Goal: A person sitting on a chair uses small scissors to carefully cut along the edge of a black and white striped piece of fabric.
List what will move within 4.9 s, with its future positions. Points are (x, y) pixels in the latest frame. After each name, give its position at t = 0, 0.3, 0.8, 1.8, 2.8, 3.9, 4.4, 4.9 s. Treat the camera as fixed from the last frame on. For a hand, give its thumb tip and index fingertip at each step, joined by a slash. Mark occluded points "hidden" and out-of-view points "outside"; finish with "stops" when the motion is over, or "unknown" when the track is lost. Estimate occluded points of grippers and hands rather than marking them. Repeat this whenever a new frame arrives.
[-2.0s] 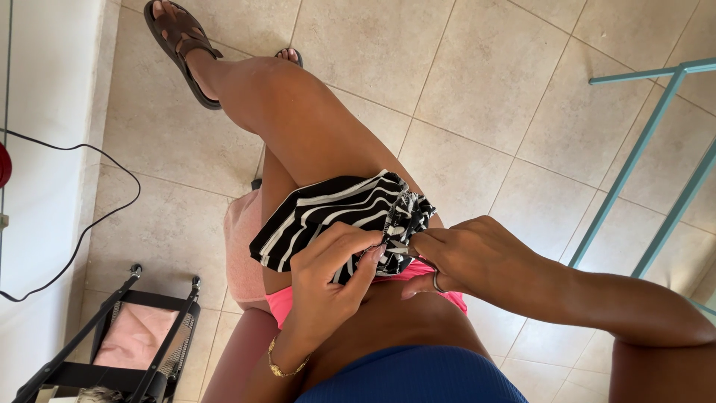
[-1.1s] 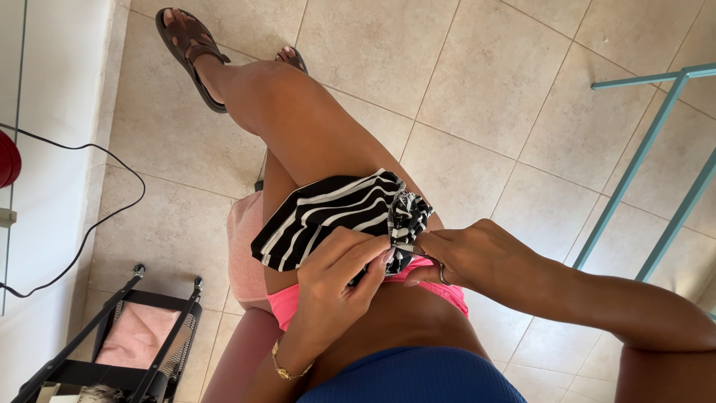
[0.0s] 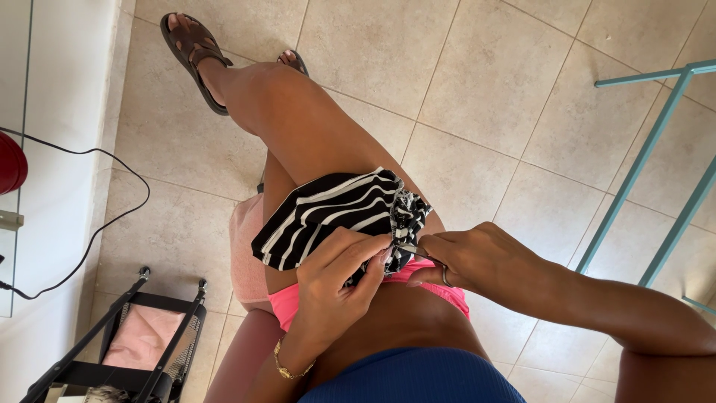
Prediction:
small metal scissors: (421, 254) (420, 253) (423, 249) (422, 250) (443, 222) (418, 253) stops
right hand: (413, 280)/(435, 261) (413, 280)/(432, 260) (416, 277)/(443, 266) (417, 279)/(433, 268) (414, 226)/(418, 225) (412, 275)/(434, 266) stops

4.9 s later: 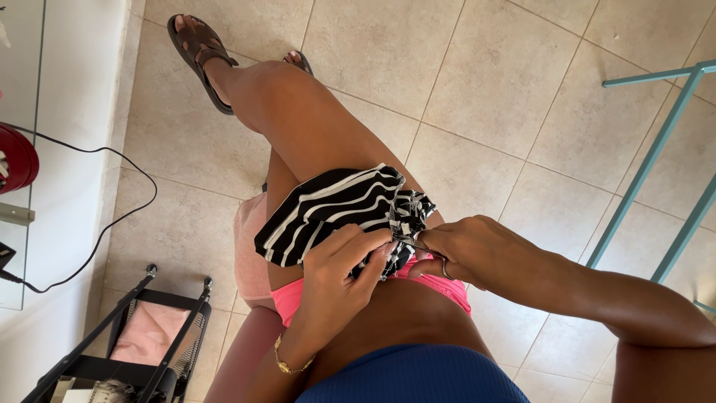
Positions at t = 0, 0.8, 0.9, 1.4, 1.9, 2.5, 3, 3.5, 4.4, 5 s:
black and white striped fabric: (346, 212) (342, 216) (342, 217) (334, 211) (327, 206) (325, 229) (338, 206) (341, 208) stops
small metal scissors: (421, 249) (466, 222) (467, 233) (474, 166) (478, 126) (441, 158) (424, 240) stops
left hand: (384, 241)/(392, 236) (382, 249)/(386, 249) (392, 257)/(388, 253) (399, 306)/(415, 271) (384, 271)/(403, 239) (373, 215)/(380, 213) (369, 232)/(375, 222) (368, 233)/(373, 230) (375, 237)/(380, 233) (378, 239)/(381, 237)
right hand: (415, 270)/(435, 262) (431, 227)/(425, 220) (426, 238)/(425, 229) (463, 187)/(480, 195) (440, 157)/(449, 163) (405, 164)/(399, 136) (403, 261)/(435, 247) (403, 256)/(431, 245) (412, 252)/(434, 249) (414, 256)/(431, 245)

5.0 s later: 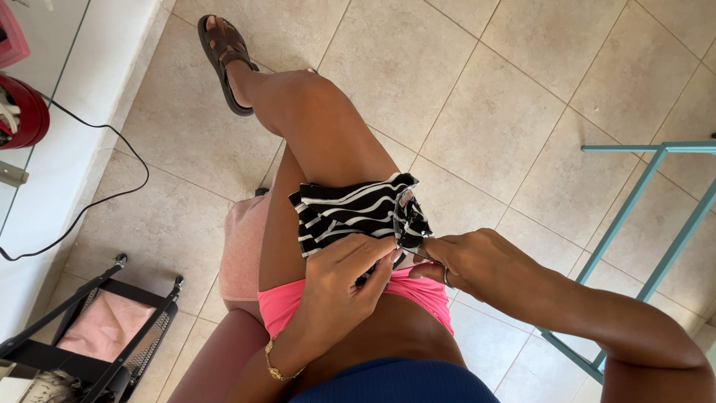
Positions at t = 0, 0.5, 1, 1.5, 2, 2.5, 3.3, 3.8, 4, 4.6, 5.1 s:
black and white striped fabric: (361, 218) (361, 219) (356, 220) (346, 227) (325, 231) (320, 251) (339, 229) (343, 223) stops
small metal scissors: (424, 257) (427, 259) (446, 237) (461, 226) (470, 152) (430, 169) (412, 271) (407, 264) (406, 263) (410, 265) (415, 268)
left hand: (390, 249)/(394, 247) (393, 251)/(403, 248) (392, 251)/(396, 250) (390, 255)/(393, 249) (382, 290)/(391, 283) (386, 233)/(400, 216) (359, 251)/(372, 254) (353, 250)/(368, 254) (355, 250)/(370, 257) (357, 251)/(372, 255) (363, 253)/(375, 261)
right hand: (414, 273)/(432, 265) (416, 274)/(433, 264) (409, 252)/(416, 240) (425, 230)/(429, 229) (437, 176)/(432, 165) (432, 188)/(395, 146) (396, 289)/(400, 265) (393, 286)/(409, 264) (394, 286)/(409, 264) (397, 286)/(407, 263) (399, 293)/(403, 265)

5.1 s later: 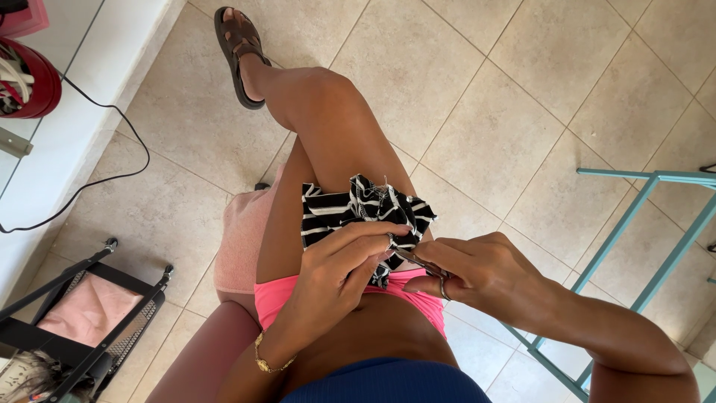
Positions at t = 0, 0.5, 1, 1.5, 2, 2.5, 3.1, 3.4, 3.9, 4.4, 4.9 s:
black and white striped fabric: (366, 215) (368, 216) (368, 217) (368, 217) (369, 217) (369, 217) (368, 211) (366, 213) (373, 216) (378, 217) (384, 217)
small metal scissors: (425, 264) (429, 266) (436, 270) (432, 272) (431, 273) (433, 274) (451, 216) (435, 233) (443, 230) (445, 244) (430, 275)
right hand: (408, 287)/(415, 260) (412, 289)/(417, 257) (416, 298)/(428, 268) (415, 297)/(425, 266) (413, 298)/(428, 270) (414, 299)/(426, 268) (415, 263)/(414, 213) (403, 264)/(411, 248) (412, 260)/(407, 235) (425, 229)/(424, 234) (412, 308)/(440, 279)

